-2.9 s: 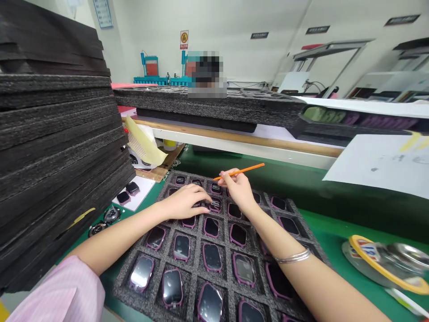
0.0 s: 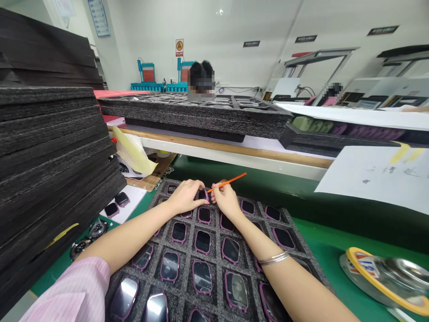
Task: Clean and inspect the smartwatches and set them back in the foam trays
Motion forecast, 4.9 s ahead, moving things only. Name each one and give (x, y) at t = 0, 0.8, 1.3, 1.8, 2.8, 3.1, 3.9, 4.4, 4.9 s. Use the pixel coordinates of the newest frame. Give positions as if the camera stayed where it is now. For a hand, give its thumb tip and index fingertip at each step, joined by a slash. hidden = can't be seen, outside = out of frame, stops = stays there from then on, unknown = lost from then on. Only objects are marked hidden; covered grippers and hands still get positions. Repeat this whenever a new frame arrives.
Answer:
orange stick tool: (227, 182) (211, 173) (205, 177) (206, 178) (190, 177) (189, 178) (326, 256) outside outside
left hand: (208, 201)/(203, 190) (191, 198)/(190, 193) (189, 198)/(187, 187) (188, 194)/(183, 187) (174, 196)/(169, 183) (174, 196)/(170, 184) (184, 200)/(187, 195) unknown
right hand: (208, 184)/(209, 182) (193, 175)/(193, 173) (189, 179)/(191, 177) (190, 180)/(192, 177) (174, 179)/(174, 177) (173, 180)/(174, 179) (296, 243)/(320, 273) unknown

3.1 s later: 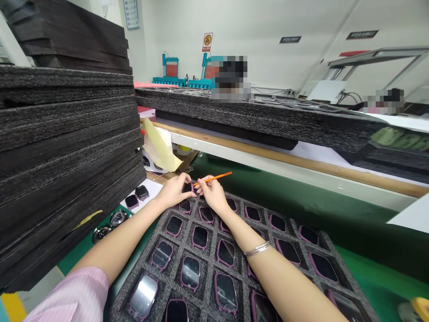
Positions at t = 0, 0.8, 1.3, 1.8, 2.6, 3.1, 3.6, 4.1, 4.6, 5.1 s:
orange stick tool: (212, 179) (421, 315) outside stops
black foam grid tray: (239, 265) (236, 272) (235, 263) (235, 263) (244, 243) (255, 253) stops
stack of purple smartwatches: hidden hidden hidden hidden hidden (230, 271) (266, 297) (260, 302) (244, 314) outside
left hand: (194, 196)/(191, 182) (213, 203)/(214, 198) unknown
right hand: (195, 179)/(195, 178) (352, 279)/(380, 320) unknown

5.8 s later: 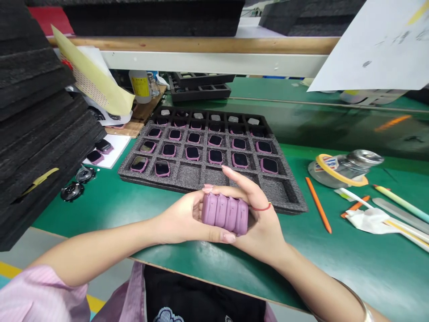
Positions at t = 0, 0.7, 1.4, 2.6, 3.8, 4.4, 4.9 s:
stack of purple smartwatches: (225, 214) (216, 213) (225, 217) (228, 214) stops
left hand: (240, 243)/(241, 213) (245, 242)/(235, 208) (237, 247)/(242, 188) (229, 232)/(229, 202) (228, 232)/(225, 203) (226, 230)/(223, 206) (235, 232)/(228, 202)
right hand: (205, 225)/(223, 170) (198, 238)/(218, 179) (199, 233)/(221, 164) (204, 224)/(232, 162) (202, 226)/(231, 165) (203, 225)/(231, 165) (206, 221)/(232, 166)

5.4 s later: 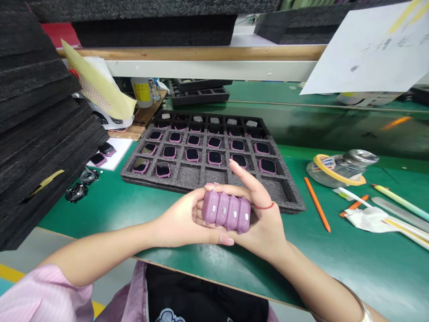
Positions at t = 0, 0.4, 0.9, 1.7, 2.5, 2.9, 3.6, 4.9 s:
stack of purple smartwatches: (227, 211) (226, 213) (221, 214) (214, 216) (207, 213) (215, 212) (216, 224) (211, 210)
left hand: (239, 248)/(226, 201) (225, 209)/(227, 199) (231, 221)/(223, 205) (241, 245)/(231, 204) (239, 235)/(230, 214) (239, 240)/(226, 198) (229, 238)/(234, 206) (216, 205)/(224, 194)
right hand: (204, 222)/(230, 163) (204, 221)/(229, 163) (204, 220)/(220, 173) (219, 253)/(236, 167) (211, 208)/(209, 215) (247, 183)/(238, 181) (235, 193)/(204, 183) (223, 204)/(211, 170)

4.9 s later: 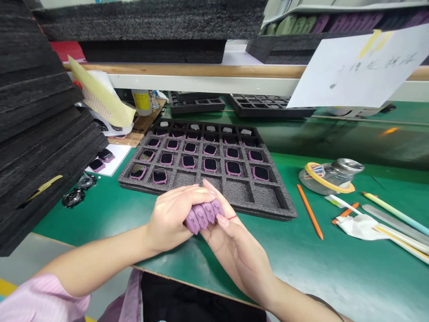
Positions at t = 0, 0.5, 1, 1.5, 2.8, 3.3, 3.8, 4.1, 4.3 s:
stack of purple smartwatches: (204, 216) (202, 211) (207, 223) (214, 225) (192, 214) (188, 215) stops
left hand: (209, 211)/(216, 200) (216, 220)/(211, 196) (224, 239)/(220, 212) (223, 246)/(231, 200) (195, 198)/(223, 209) (192, 195)/(223, 212) (193, 196)/(224, 220) (196, 197)/(226, 214) (197, 195)/(224, 210)
right hand: (215, 210)/(205, 177) (239, 195)/(200, 180) (224, 205)/(200, 181) (192, 239)/(212, 172) (200, 236)/(206, 193) (200, 237)/(206, 195) (198, 237)/(205, 196) (202, 236)/(198, 207) (215, 232)/(206, 233)

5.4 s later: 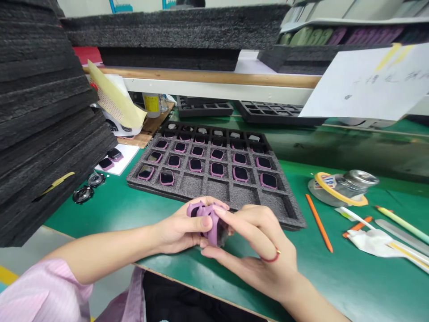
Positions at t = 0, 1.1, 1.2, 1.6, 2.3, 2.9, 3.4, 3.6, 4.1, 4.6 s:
stack of purple smartwatches: (197, 215) (202, 216) (200, 217) (205, 214) (206, 216) (205, 216) (203, 218) (202, 218) (198, 216) (195, 217)
purple smartwatch: (213, 226) (239, 188) (238, 190) (244, 195) (240, 194) stops
purple smartwatch: hidden (207, 217) (204, 217) (212, 213) (214, 215) (212, 217) (214, 217) (213, 218) (216, 225) (214, 219)
left hand: (214, 219)/(225, 209) (216, 201)/(221, 205) (212, 196)/(222, 207) (210, 190)/(224, 206) (213, 191)/(224, 211) (211, 190)/(227, 208) (210, 190)/(226, 209) (207, 191)/(225, 209) (217, 198)/(223, 221) (216, 199)/(225, 217)
right hand: (208, 240)/(215, 208) (235, 194)/(236, 177) (236, 194)/(236, 179) (244, 193)/(239, 177) (227, 211)/(231, 218) (249, 199)/(251, 197) (244, 253)/(219, 240) (236, 250)/(215, 237) (204, 233)/(210, 202) (211, 232)/(214, 202)

